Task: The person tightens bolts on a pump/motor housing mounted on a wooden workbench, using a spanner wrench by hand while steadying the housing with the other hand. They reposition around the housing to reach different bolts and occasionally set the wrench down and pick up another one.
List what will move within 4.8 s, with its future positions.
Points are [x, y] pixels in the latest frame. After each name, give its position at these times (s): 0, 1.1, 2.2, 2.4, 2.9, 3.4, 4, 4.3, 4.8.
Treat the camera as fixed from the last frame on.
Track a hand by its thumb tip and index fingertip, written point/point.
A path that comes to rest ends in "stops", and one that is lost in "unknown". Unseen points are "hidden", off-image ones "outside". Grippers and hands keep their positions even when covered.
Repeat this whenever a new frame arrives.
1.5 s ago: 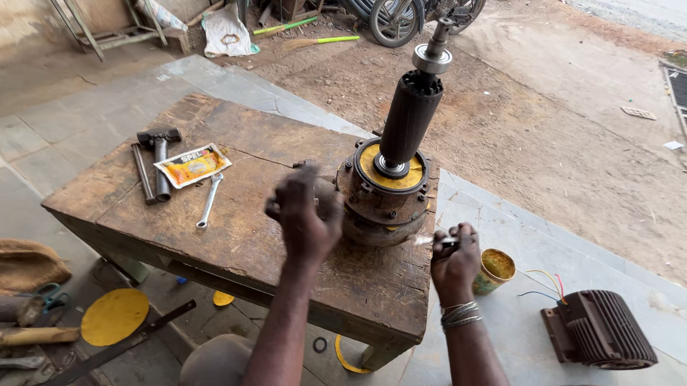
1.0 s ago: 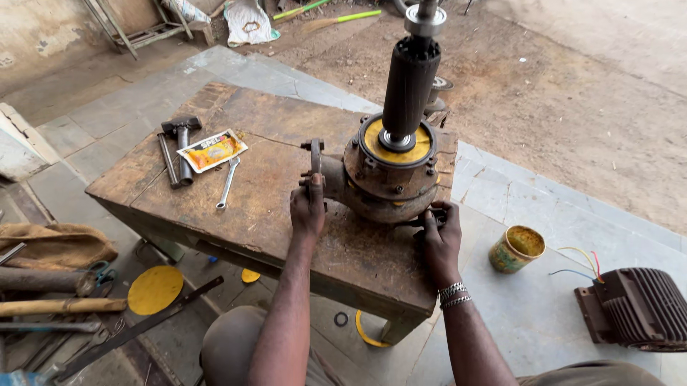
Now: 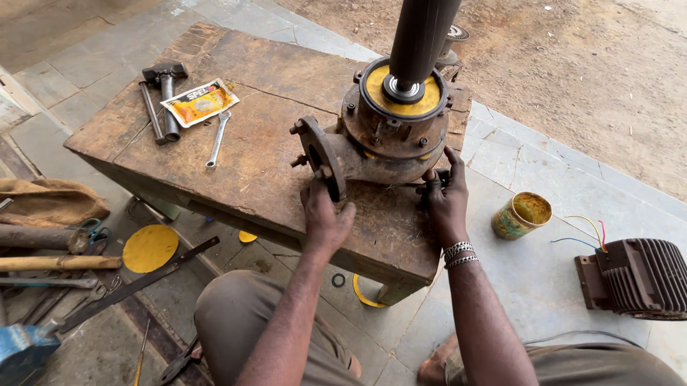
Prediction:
short open-ended spanner: [427, 186] [426, 186] [413, 194] [413, 194] [433, 197] [454, 192] [459, 150] [438, 178] [449, 172]
left hand: [353, 204]/[329, 168] [330, 191]/[324, 189] [328, 199]/[320, 193] [306, 187]/[299, 178] [408, 193]/[412, 186] [399, 178]/[412, 147] [396, 179]/[421, 145] [411, 172]/[418, 142] [383, 173]/[421, 145]
right hand: [427, 172]/[446, 149] [430, 185]/[442, 163] [340, 204]/[341, 190] [362, 211]/[364, 192] [422, 216]/[425, 194] [459, 191]/[456, 188] [482, 144]/[466, 143] [436, 184]/[431, 179] [463, 173]/[446, 171]

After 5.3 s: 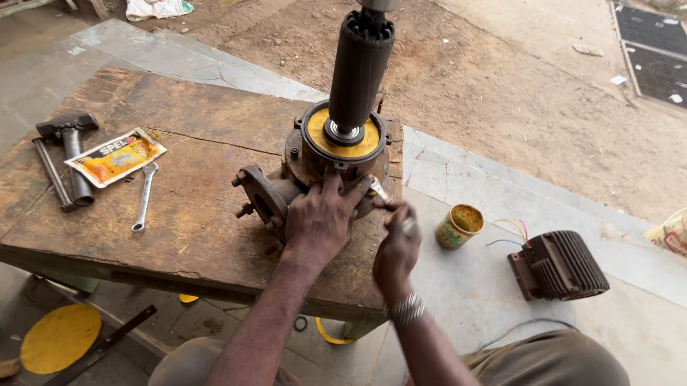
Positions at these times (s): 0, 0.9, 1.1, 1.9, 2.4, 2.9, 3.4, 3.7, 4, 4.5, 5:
short open-ended spanner: [392, 205] [406, 180] [396, 184] [391, 207] [398, 211] [395, 205] [398, 187] [413, 203] [397, 196] [396, 199] [389, 203]
right hand: [402, 210]/[392, 208] [421, 173]/[411, 178] [417, 177]/[404, 181] [403, 215]/[384, 210] [415, 206]/[392, 205] [409, 201]/[386, 197] [416, 181]/[398, 182] [448, 209]/[430, 207] [420, 195]/[402, 195] [405, 203]/[397, 197] [405, 211]/[392, 206]

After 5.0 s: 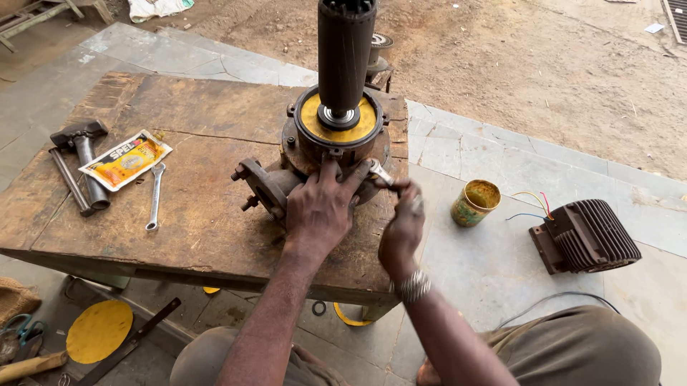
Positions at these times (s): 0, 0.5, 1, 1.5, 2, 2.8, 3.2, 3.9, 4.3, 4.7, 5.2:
short open-ended spanner: [394, 186] [394, 187] [390, 191] [405, 168] [402, 166] [402, 167] [390, 186] [396, 185] [406, 166] [405, 159] [405, 160]
left hand: [338, 198]/[365, 162] [342, 194]/[367, 161] [340, 191]/[365, 160] [346, 200]/[366, 164] [351, 201]/[362, 162] [353, 199]/[363, 163] [340, 203]/[359, 164] [350, 199]/[363, 161] [340, 198]/[362, 162] [343, 195]/[362, 161] [348, 196]/[364, 160]
right hand: [411, 192]/[398, 188] [415, 193]/[395, 190] [410, 193]/[394, 191] [433, 162]/[415, 168] [431, 156]/[410, 162] [420, 159]/[405, 163] [404, 188]/[386, 182] [418, 187]/[399, 184] [422, 160]/[402, 164] [424, 143]/[407, 152] [427, 143]/[410, 151]

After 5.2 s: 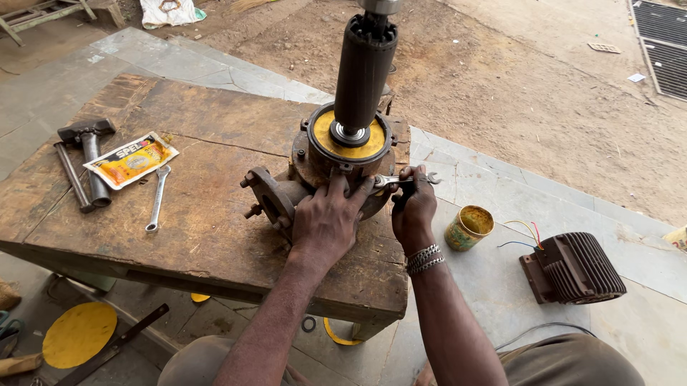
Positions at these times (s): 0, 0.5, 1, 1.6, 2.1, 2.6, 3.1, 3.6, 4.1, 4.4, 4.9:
short open-ended spanner: [407, 180] [407, 182] [408, 180] [401, 198] [401, 202] [400, 215] [396, 206] [400, 205] [408, 183] [410, 192] [405, 191]
left hand: [351, 211]/[369, 178] [348, 210]/[369, 179] [348, 210]/[368, 178] [343, 213]/[366, 179] [346, 209]/[368, 178] [346, 207]/[367, 178] [348, 210]/[365, 179] [293, 168]/[280, 147] [283, 181]/[272, 155] stops
right hand: [429, 166]/[413, 173] [429, 168]/[411, 174] [428, 168]/[411, 174] [416, 197]/[395, 198] [419, 203]/[400, 202] [412, 216]/[394, 211] [419, 209]/[398, 205] [427, 208]/[407, 205] [428, 176]/[411, 180] [422, 201]/[406, 193] [430, 187]/[413, 192]

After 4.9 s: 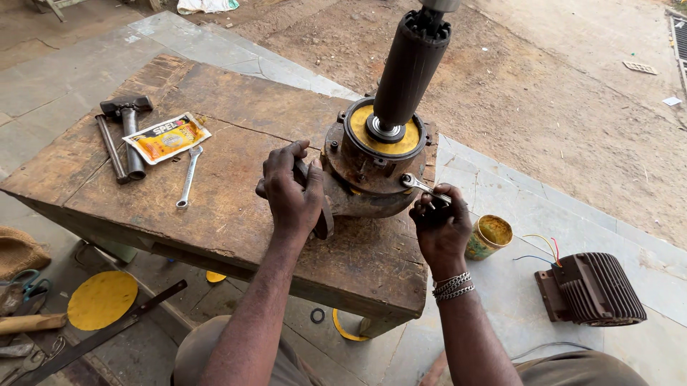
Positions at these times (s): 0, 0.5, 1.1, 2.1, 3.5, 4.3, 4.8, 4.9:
short open-ended spanner: [432, 192] [430, 200] [408, 208] [375, 204] [368, 246] [281, 247] [171, 180] [174, 174]
left hand: [314, 170]/[305, 145] [317, 168]/[316, 148] [315, 167]/[303, 138] [323, 163]/[311, 138] [363, 171]/[353, 150] [249, 264]/[257, 263] [190, 197]/[164, 182] [197, 197]/[172, 183]
right hand: [458, 191]/[440, 193] [475, 196]/[460, 228] [403, 209]/[411, 236] [386, 202]/[406, 226] [362, 285]/[380, 277] [377, 282]/[372, 274] [369, 270]/[368, 267] [371, 269]/[370, 267]

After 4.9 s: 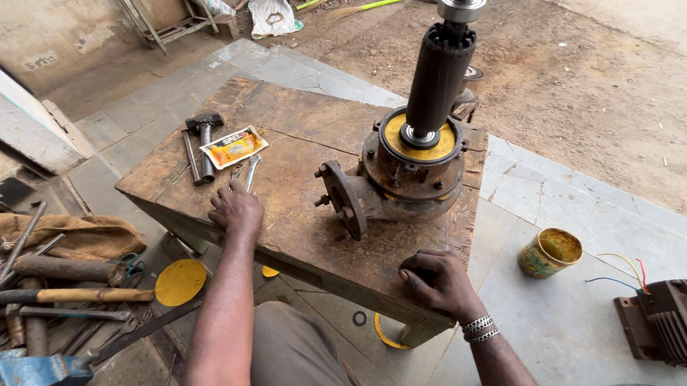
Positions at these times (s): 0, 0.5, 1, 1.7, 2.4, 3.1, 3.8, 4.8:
long shiny combination spanner: [250, 176] [254, 187] [275, 156] [433, 194] [431, 187] [399, 212] [423, 190] [400, 213]
left hand: [255, 199]/[236, 186] [257, 205]/[244, 199] [268, 178]/[251, 157] [410, 193]/[401, 172] [395, 204]/[387, 189] [388, 201]/[392, 175] [392, 205]/[394, 177] [396, 201]/[389, 169]
right hand: [404, 273]/[404, 271] [399, 272]/[399, 269] [402, 265]/[402, 261] [471, 203]/[460, 201] [460, 178]/[465, 187] [395, 232]/[399, 197] [447, 191]/[445, 187] [406, 220]/[399, 216]

